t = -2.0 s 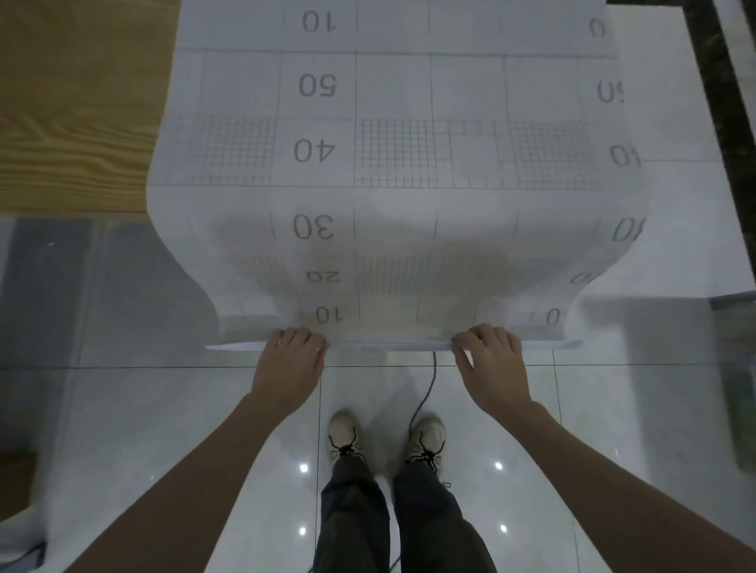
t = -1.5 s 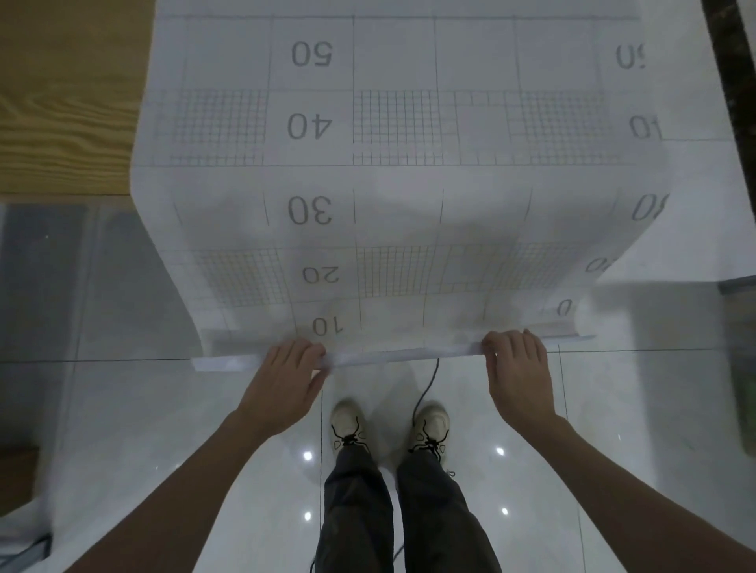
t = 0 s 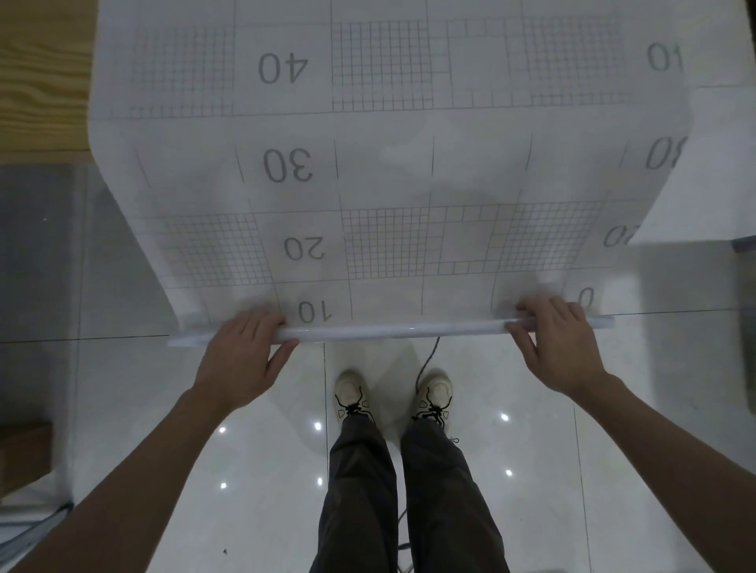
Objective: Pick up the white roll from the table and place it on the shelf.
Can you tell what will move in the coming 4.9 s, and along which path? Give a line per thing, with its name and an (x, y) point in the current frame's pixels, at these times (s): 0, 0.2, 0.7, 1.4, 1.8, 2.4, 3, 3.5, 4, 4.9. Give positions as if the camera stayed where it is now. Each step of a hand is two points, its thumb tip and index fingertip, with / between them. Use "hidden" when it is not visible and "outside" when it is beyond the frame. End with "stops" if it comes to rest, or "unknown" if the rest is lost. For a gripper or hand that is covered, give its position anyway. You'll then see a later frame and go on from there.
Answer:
white roll of grid-backed paper: (392, 330) (393, 328) (391, 326) (385, 317) (384, 314) (383, 305) (381, 298) (379, 292) (382, 284) (382, 263)
left hand: (292, 335)/(277, 325) (284, 335)/(273, 324) (278, 339)/(260, 326) (261, 326)/(237, 313) (248, 326)/(227, 314) (244, 317)/(223, 305) (241, 310)/(222, 294) (243, 302)/(222, 282) (249, 298)/(224, 273) (246, 274)/(221, 251)
right hand: (510, 319)/(522, 311) (509, 326)/(523, 313) (510, 317)/(528, 301) (509, 313)/(527, 291) (518, 300)/(535, 288) (526, 291)/(543, 279) (527, 288)/(545, 275) (525, 283)/(538, 269) (513, 283)/(537, 259) (505, 266)/(532, 240)

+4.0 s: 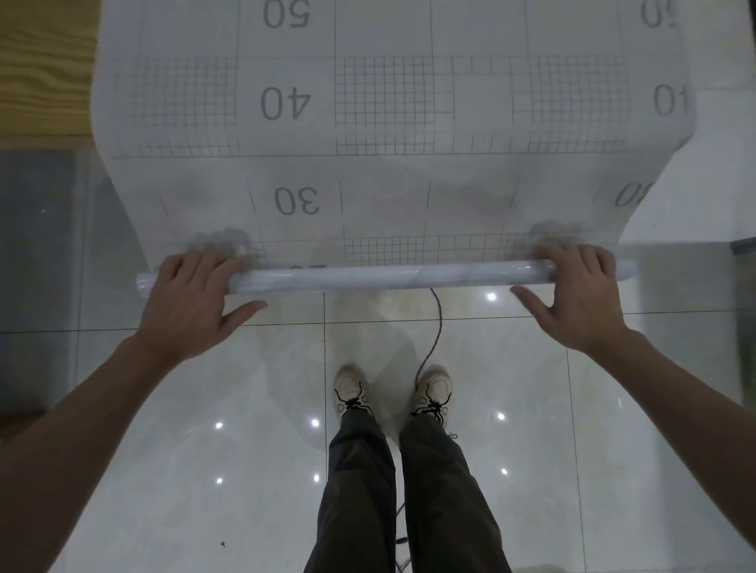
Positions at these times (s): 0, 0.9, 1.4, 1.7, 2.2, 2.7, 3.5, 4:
white roll of grid-backed paper: (387, 276) (388, 255) (386, 245) (385, 239) (387, 227) (383, 213) (374, 180) (358, 164)
left hand: (256, 288)/(231, 263) (253, 264)/(228, 241) (240, 245)/(227, 231) (245, 249)/(216, 220) (228, 231)/(212, 212) (205, 211)/(200, 192) (195, 198)/(181, 162) (176, 179)/(170, 151)
right hand: (517, 277)/(541, 254) (510, 260)/(537, 234) (511, 243)/(540, 225) (510, 243)/(541, 212) (516, 233)/(542, 208) (535, 218)/(549, 193) (524, 186)/(561, 152) (526, 174)/(556, 141)

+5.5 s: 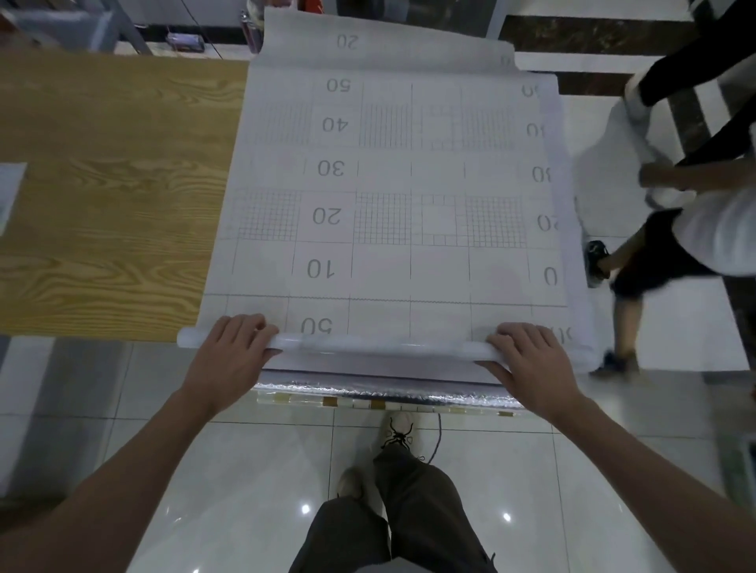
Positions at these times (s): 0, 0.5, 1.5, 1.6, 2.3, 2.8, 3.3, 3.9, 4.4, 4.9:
white roll of grid-backed paper: (387, 347) (397, 340) (398, 331) (399, 332) (399, 327) (399, 328) (400, 328) (400, 319) stops
left hand: (276, 341)/(264, 331) (279, 338)/(270, 325) (284, 330)/(281, 313) (291, 337)/(283, 313) (295, 332)/(284, 311) (289, 330)/(287, 311) (289, 334)/(290, 312) (282, 317)/(279, 306) (276, 310)/(283, 298) (282, 314)/(277, 297)
right hand: (483, 352)/(496, 337) (491, 344)/(498, 329) (496, 338)/(509, 322) (501, 337)/(510, 324) (496, 336)/(510, 322) (495, 335)/(508, 317) (490, 340)/(508, 320) (489, 332)/(506, 309) (490, 330)/(509, 314) (489, 325)/(504, 306)

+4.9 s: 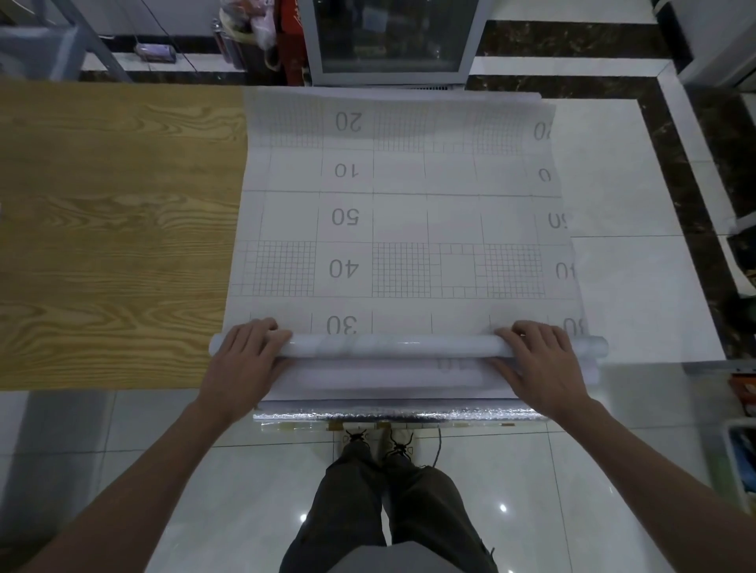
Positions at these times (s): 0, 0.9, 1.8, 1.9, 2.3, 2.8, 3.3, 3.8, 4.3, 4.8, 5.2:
white roll of grid-backed paper: (408, 346) (412, 344) (415, 337) (414, 334) (413, 333) (414, 333) (413, 333) (415, 333) stops
left hand: (287, 352)/(280, 334) (294, 346)/(289, 333) (308, 345)/(301, 328) (306, 342)/(302, 324) (310, 347)/(306, 324) (319, 340)/(312, 324) (324, 343)/(318, 326) (311, 351)/(324, 321) (321, 347)/(326, 324) (329, 350)/(323, 327) (326, 352)/(325, 326)
right hand: (494, 351)/(506, 330) (494, 351)/(502, 330) (485, 348)/(494, 327) (484, 347)/(493, 322) (470, 339)/(482, 322) (462, 345)/(473, 321) (457, 346)/(470, 324) (466, 353)/(470, 321) (463, 347)/(470, 318) stops

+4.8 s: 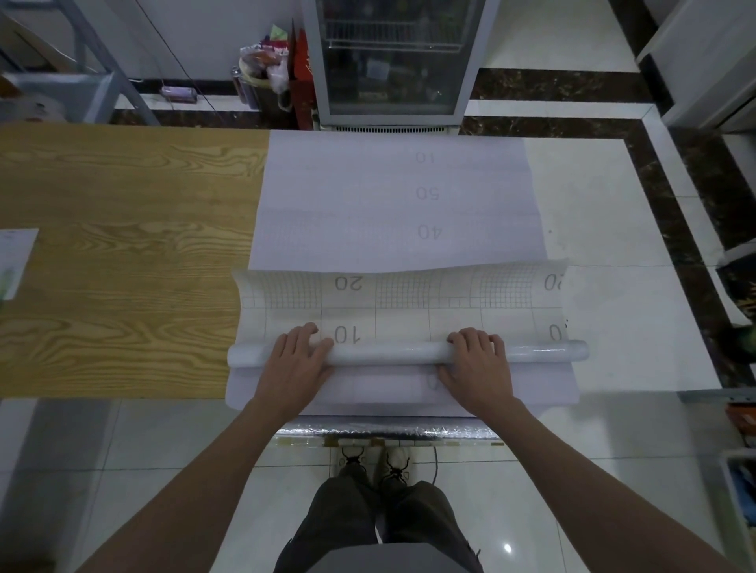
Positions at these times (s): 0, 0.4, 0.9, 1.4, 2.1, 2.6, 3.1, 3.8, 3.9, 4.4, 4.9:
white roll of grid-backed paper: (408, 353) (410, 351) (411, 350) (409, 349) (408, 350) (407, 349) (407, 346) (408, 342) (408, 341) (422, 213) outside
left hand: (325, 365)/(321, 344) (323, 367)/(323, 343) (316, 357)/(324, 337) (323, 360)/(322, 340) (319, 360)/(323, 337) (298, 366)/(314, 337) (290, 369)/(303, 339) (287, 366)/(300, 345) (285, 366)/(300, 346) (273, 231)/(281, 209) outside
right hand: (446, 368)/(457, 347) (446, 365)/(458, 344) (444, 363)/(458, 339) (446, 358)/(463, 344) (449, 366)/(465, 342) (459, 364)/(469, 343) (478, 370)/(478, 347) (483, 362)/(481, 347) (485, 367)/(482, 349) (520, 242)/(522, 221) outside

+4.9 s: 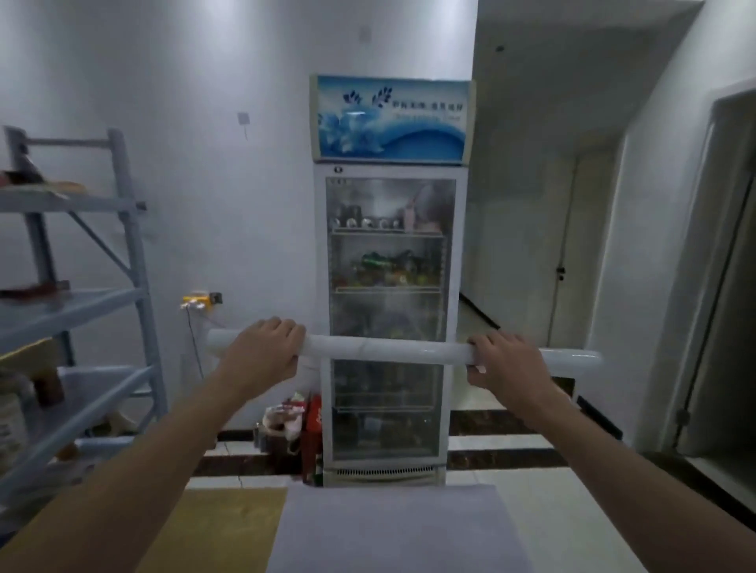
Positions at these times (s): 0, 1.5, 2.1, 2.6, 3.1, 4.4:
white roll of grid-backed paper: (402, 351) (614, 293) hidden hidden hidden hidden
left hand: (283, 363)/(290, 345) (456, 298)/(460, 273) outside unknown
right hand: (470, 372)/(476, 352) (748, 356)/outside unknown

